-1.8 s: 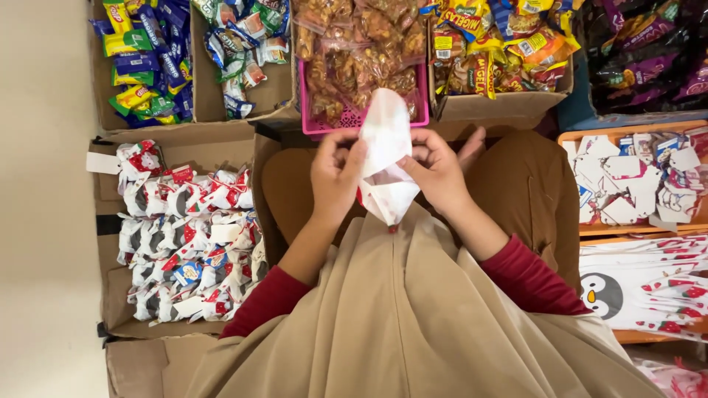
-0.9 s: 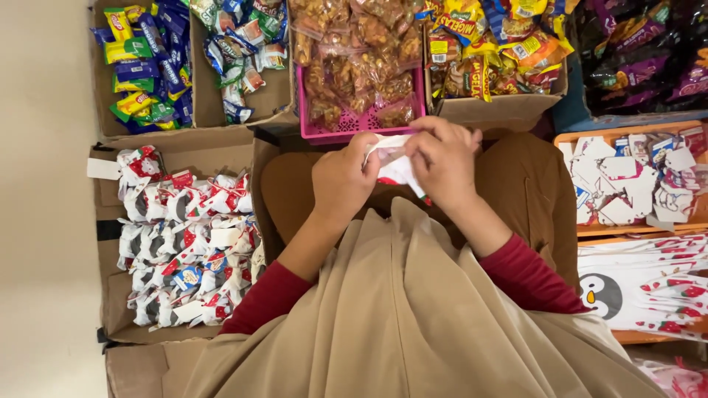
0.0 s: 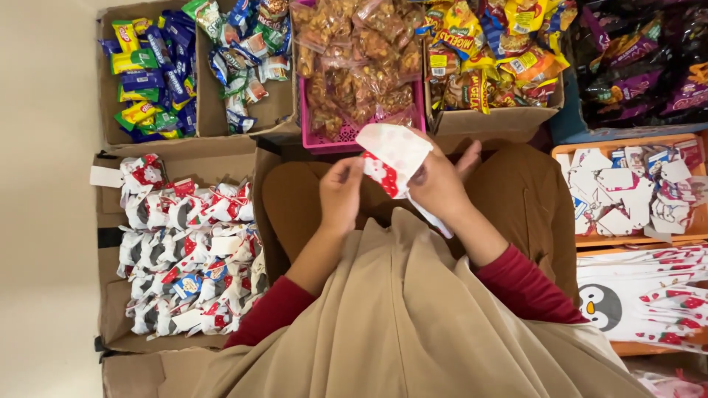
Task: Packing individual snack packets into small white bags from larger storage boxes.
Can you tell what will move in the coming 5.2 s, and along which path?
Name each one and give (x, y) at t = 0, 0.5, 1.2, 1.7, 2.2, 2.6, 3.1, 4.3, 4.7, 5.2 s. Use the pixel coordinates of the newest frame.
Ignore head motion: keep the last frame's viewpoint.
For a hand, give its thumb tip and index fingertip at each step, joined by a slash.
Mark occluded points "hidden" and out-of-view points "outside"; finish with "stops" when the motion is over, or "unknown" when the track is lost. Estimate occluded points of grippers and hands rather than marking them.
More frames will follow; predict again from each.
white strawberry-print bag: (393, 160) (374, 179) (308, 163) (293, 166) (298, 174) (315, 185) (302, 172) (258, 163) (280, 162) (255, 148)
clear packet of brown snack: (398, 116) (398, 116) (398, 116) (398, 116) (398, 116) (398, 116) (364, 101) hidden hidden (251, 146)
blue and silver snack packet: (238, 121) (238, 121) (238, 121) (238, 121) (238, 121) (238, 121) (238, 121) (238, 121) (238, 121) (230, 101)
left hand: (364, 162)/(367, 160) (353, 177)/(353, 164) (282, 171)/(271, 155) (278, 177)/(265, 160) (291, 182)/(279, 165) (288, 179)/(285, 173) (276, 170)/(271, 169) (265, 168)/(260, 166) (251, 172)/(249, 173) (246, 162)/(240, 161)
right hand: (401, 180)/(404, 136) (382, 192)/(374, 172) (316, 166)/(323, 152) (323, 160)/(317, 138) (327, 192)/(298, 157) (353, 121)/(341, 114) (371, 104)/(374, 99) (290, 169)/(283, 158) (259, 114)/(250, 116) (247, 111)/(247, 106)

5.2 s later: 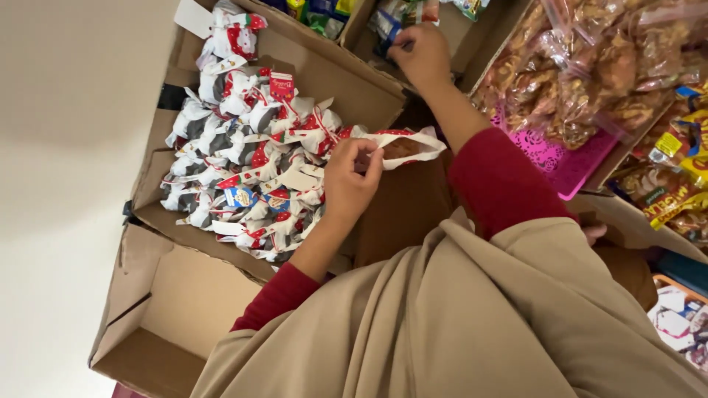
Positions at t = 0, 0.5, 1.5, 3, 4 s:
white strawberry-print bag: (400, 147) (417, 176) (416, 195) (436, 38) (446, 77)
clear packet of brown snack: (400, 147) (410, 177) hidden hidden hidden
blue and silver snack packet: (386, 29) (467, 134) (416, 192) (419, 43) hidden
dark blue candy packet: hidden hidden hidden outside (425, 57)
left hand: (379, 155)/(373, 151) (383, 173)/(379, 174) (404, 199)/(396, 199) outside (422, 83)/(402, 66)
right hand: (395, 53)/(399, 47) (479, 145)/(486, 126) (439, 193)/(427, 180) (462, 33)/(431, 28) (472, 67)/(442, 51)

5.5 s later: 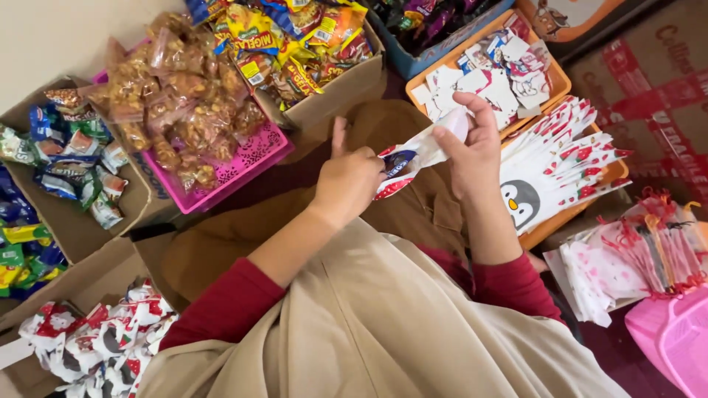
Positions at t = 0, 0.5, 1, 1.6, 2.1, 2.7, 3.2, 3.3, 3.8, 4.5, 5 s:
white strawberry-print bag: (412, 160) (396, 168) (374, 175) (382, 147) (375, 125) (389, 126) (383, 122) (380, 118) (391, 129) (391, 152) (383, 156)
small red and white paper tag: hidden hidden hidden hidden hidden hidden hidden (518, 79) (517, 84) (425, 159) (415, 169)
left hand: (382, 173)/(379, 171) (375, 181)/(377, 148) (375, 158)/(371, 145) (337, 146)/(335, 119) (355, 111)/(342, 107) (411, 139)/(395, 135) (384, 147)/(387, 133) (381, 144)/(384, 131) (411, 151)/(408, 125) (418, 173)/(404, 151) (410, 175)/(397, 158)
right hand: (431, 132)/(457, 97) (416, 185)/(408, 128) (384, 204)/(381, 152) (381, 177)/(391, 136) (385, 152)/(402, 116) (433, 144)/(423, 112) (510, 76)/(520, 78) (517, 76)/(528, 78) (515, 79)/(525, 68) (424, 178)/(425, 121) (411, 186)/(412, 122)

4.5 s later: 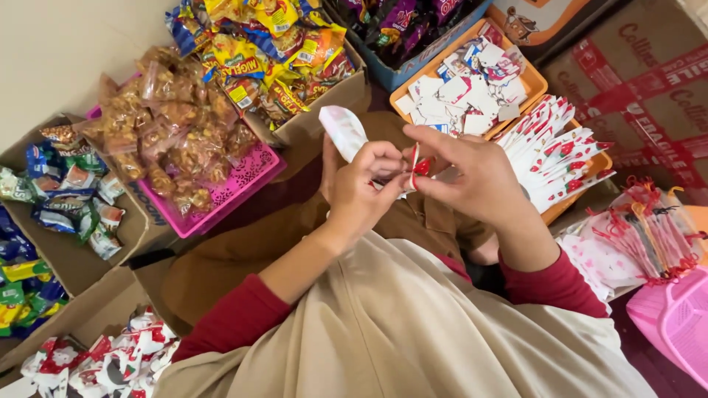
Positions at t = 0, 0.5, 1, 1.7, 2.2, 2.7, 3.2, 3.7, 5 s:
white strawberry-print bag: (382, 160) (374, 164) (384, 165) (398, 162) (386, 168) (386, 172) (383, 174) (372, 171) outside
left hand: (410, 178)/(395, 158) (402, 180)/(389, 165) (368, 157)/(368, 112) (393, 158)/(384, 129) (387, 152)/(380, 145) (386, 148)/(381, 141) (361, 149)/(358, 154) (386, 190)/(366, 161) (103, 387)/outside
right hand: (416, 182)/(411, 128) (404, 191)/(399, 130) (413, 180)/(404, 165) (402, 152)/(396, 146) (392, 169)/(388, 135) (395, 178)/(394, 169) (412, 190)/(414, 184) (408, 201)/(406, 195) (363, 153)/(368, 146)

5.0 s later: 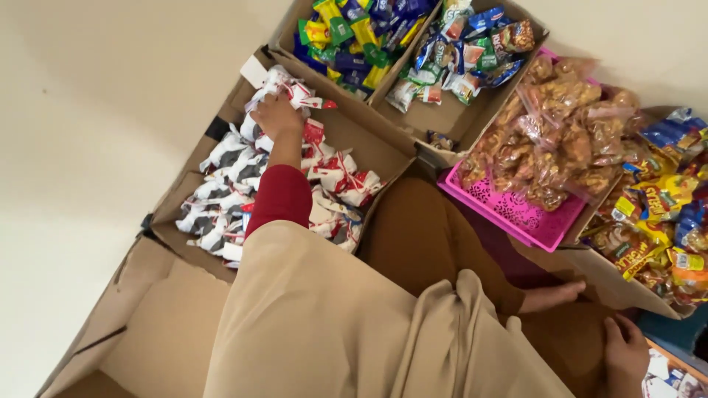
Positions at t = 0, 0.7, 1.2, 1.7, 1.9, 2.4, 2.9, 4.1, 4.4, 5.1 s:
white strawberry-print bag: (290, 97) (301, 104) (342, 127) stops
white penguin-print bag: outside outside outside outside outside outside outside (665, 351) (605, 319) outside
left hand: (294, 109)/(280, 99) (311, 124)/(291, 97) (455, 228)/(451, 204) (460, 201)/(450, 179) (463, 200)/(447, 180) (462, 204)/(449, 184) (472, 210)/(457, 191) (590, 302)/(573, 291) (591, 303)/(575, 296) (598, 322)/(609, 310)
right hand: (612, 321)/(616, 321) (617, 323)/(622, 319) (628, 338)/(639, 334) outside outside outside outside (632, 355)/(651, 355) (591, 373)/(598, 353) (615, 344)/(647, 330)

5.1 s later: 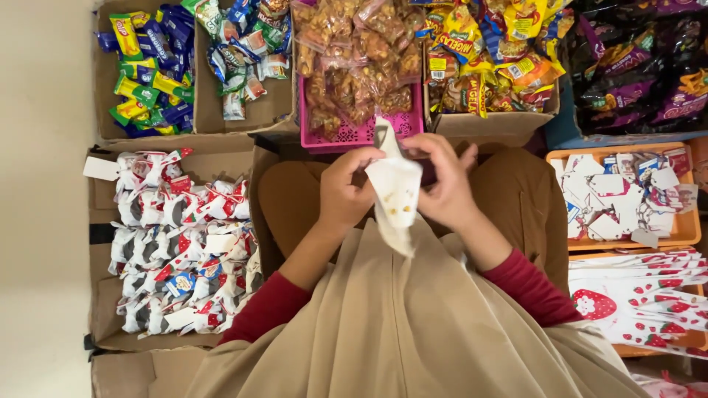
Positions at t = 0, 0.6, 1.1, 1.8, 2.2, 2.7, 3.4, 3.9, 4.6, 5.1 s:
white penguin-print bag: (394, 188) (385, 163) (393, 174) (410, 164) (387, 178) (393, 192) (400, 183) (391, 156) (394, 165) (385, 158)
left hand: (385, 167)/(382, 153) (369, 158)/(373, 169) (368, 170)/(366, 149) (403, 195)/(375, 158) (381, 171)/(376, 160) (368, 163)/(374, 167) (375, 158)/(368, 161) (360, 145)/(348, 147) (375, 167)/(368, 160) (338, 143)/(334, 130)
right hand: (401, 173)/(403, 146) (397, 167)/(403, 148) (403, 175)/(400, 131) (403, 175)/(407, 161) (396, 172)/(399, 153) (411, 161)/(402, 159) (409, 161)/(407, 148) (429, 177)/(416, 172) (403, 165)/(400, 170) (394, 178)/(397, 153)

